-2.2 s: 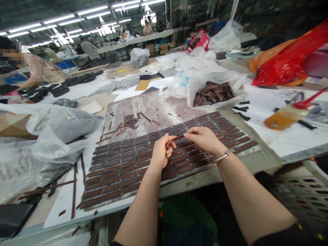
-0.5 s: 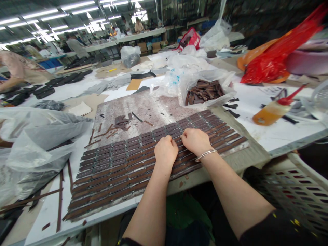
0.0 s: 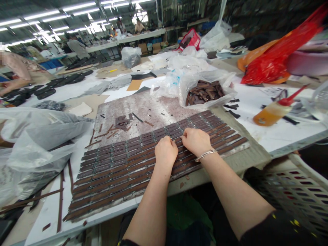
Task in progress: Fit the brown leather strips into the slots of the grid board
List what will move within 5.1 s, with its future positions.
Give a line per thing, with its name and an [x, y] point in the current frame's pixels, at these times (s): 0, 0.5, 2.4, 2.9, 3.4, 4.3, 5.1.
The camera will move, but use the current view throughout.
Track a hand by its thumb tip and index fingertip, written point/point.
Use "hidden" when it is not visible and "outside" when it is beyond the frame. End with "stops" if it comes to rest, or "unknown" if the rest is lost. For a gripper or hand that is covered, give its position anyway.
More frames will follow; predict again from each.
brown leather strip: hidden hidden hidden hidden hidden [168, 140] [177, 134]
left hand: [173, 141]/[171, 143] [165, 140]/[167, 140] [186, 144]/[185, 137] [180, 147]/[183, 138] [184, 137]/[177, 133] [167, 131]/[174, 132] [172, 134]/[172, 136]

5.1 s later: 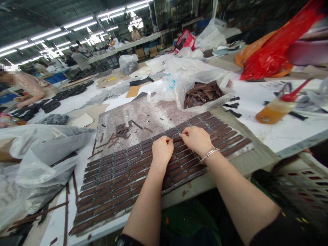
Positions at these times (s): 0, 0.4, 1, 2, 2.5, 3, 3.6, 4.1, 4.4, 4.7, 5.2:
brown leather strip: hidden hidden hidden hidden [161, 139] [163, 138] [170, 136] [172, 138] stops
left hand: [171, 140]/[171, 142] [172, 140]/[171, 143] [171, 141]/[171, 143] [165, 144]/[170, 140] [160, 139]/[158, 130] [164, 136]/[155, 127] [159, 140]/[164, 137] [164, 142]/[168, 139] [164, 143]/[168, 139] [166, 143]/[170, 137] [168, 144]/[170, 139]
right hand: [181, 134]/[183, 137] [181, 135]/[184, 137] [181, 135]/[184, 137] [183, 134]/[180, 135] [175, 138]/[170, 134] [167, 141]/[167, 141] [177, 133]/[176, 136] stops

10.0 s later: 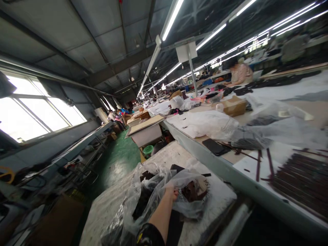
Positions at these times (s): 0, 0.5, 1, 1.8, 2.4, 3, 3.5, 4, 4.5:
handful of brown leather strips: hidden [176, 190] [200, 202] hidden hidden hidden hidden hidden hidden
left hand: [180, 176]/[181, 176] [179, 186]/[180, 185] [206, 198]/[206, 202] unknown

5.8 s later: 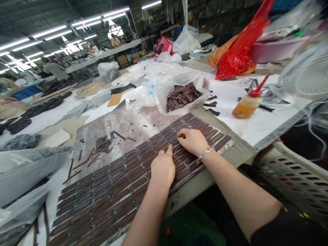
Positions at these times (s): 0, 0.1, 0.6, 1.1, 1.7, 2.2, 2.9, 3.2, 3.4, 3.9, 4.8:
brown leather strip: hidden hidden hidden hidden hidden [162, 147] [169, 139] [169, 139] [168, 139] [171, 139] [173, 139]
left hand: [168, 157]/[170, 145] [167, 157]/[171, 145] [167, 157]/[171, 145] [167, 157]/[171, 145] [154, 142]/[156, 141] [150, 142]/[151, 141] [164, 146]/[166, 140] [162, 148]/[164, 140] [161, 148]/[162, 141] [164, 151]/[167, 141] [164, 152]/[169, 141]
right hand: [180, 138]/[178, 138] [181, 138]/[178, 138] [181, 138]/[179, 137] [189, 132]/[182, 132] [169, 153]/[163, 145] [165, 145]/[164, 147] [173, 134]/[173, 136] [174, 134]/[173, 136] [172, 133]/[172, 136] [174, 134]/[174, 135] [179, 135]/[179, 137]

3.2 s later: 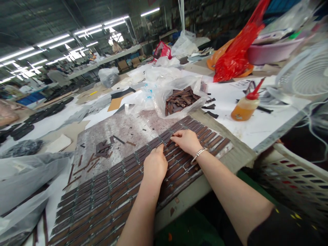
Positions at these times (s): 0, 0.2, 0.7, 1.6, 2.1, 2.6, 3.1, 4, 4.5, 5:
brown leather strip: hidden hidden hidden hidden hidden hidden hidden [193, 135] [184, 136] [183, 136]
left hand: [161, 152]/[163, 145] [160, 152]/[161, 145] [163, 156]/[166, 145] [163, 156]/[168, 145] [163, 156]/[168, 145] [164, 150]/[165, 141] [162, 143]/[162, 142] [172, 146]/[173, 144] [177, 147]/[179, 141] [180, 141]/[180, 138]
right hand: [173, 138]/[172, 140] [170, 138]/[171, 140] [173, 138]/[173, 139] [178, 138]/[178, 140] [180, 138]/[179, 138] [182, 138]/[176, 141] [170, 162]/[161, 153] [194, 127]/[194, 127] [187, 129]/[187, 129] [185, 127]/[187, 128]

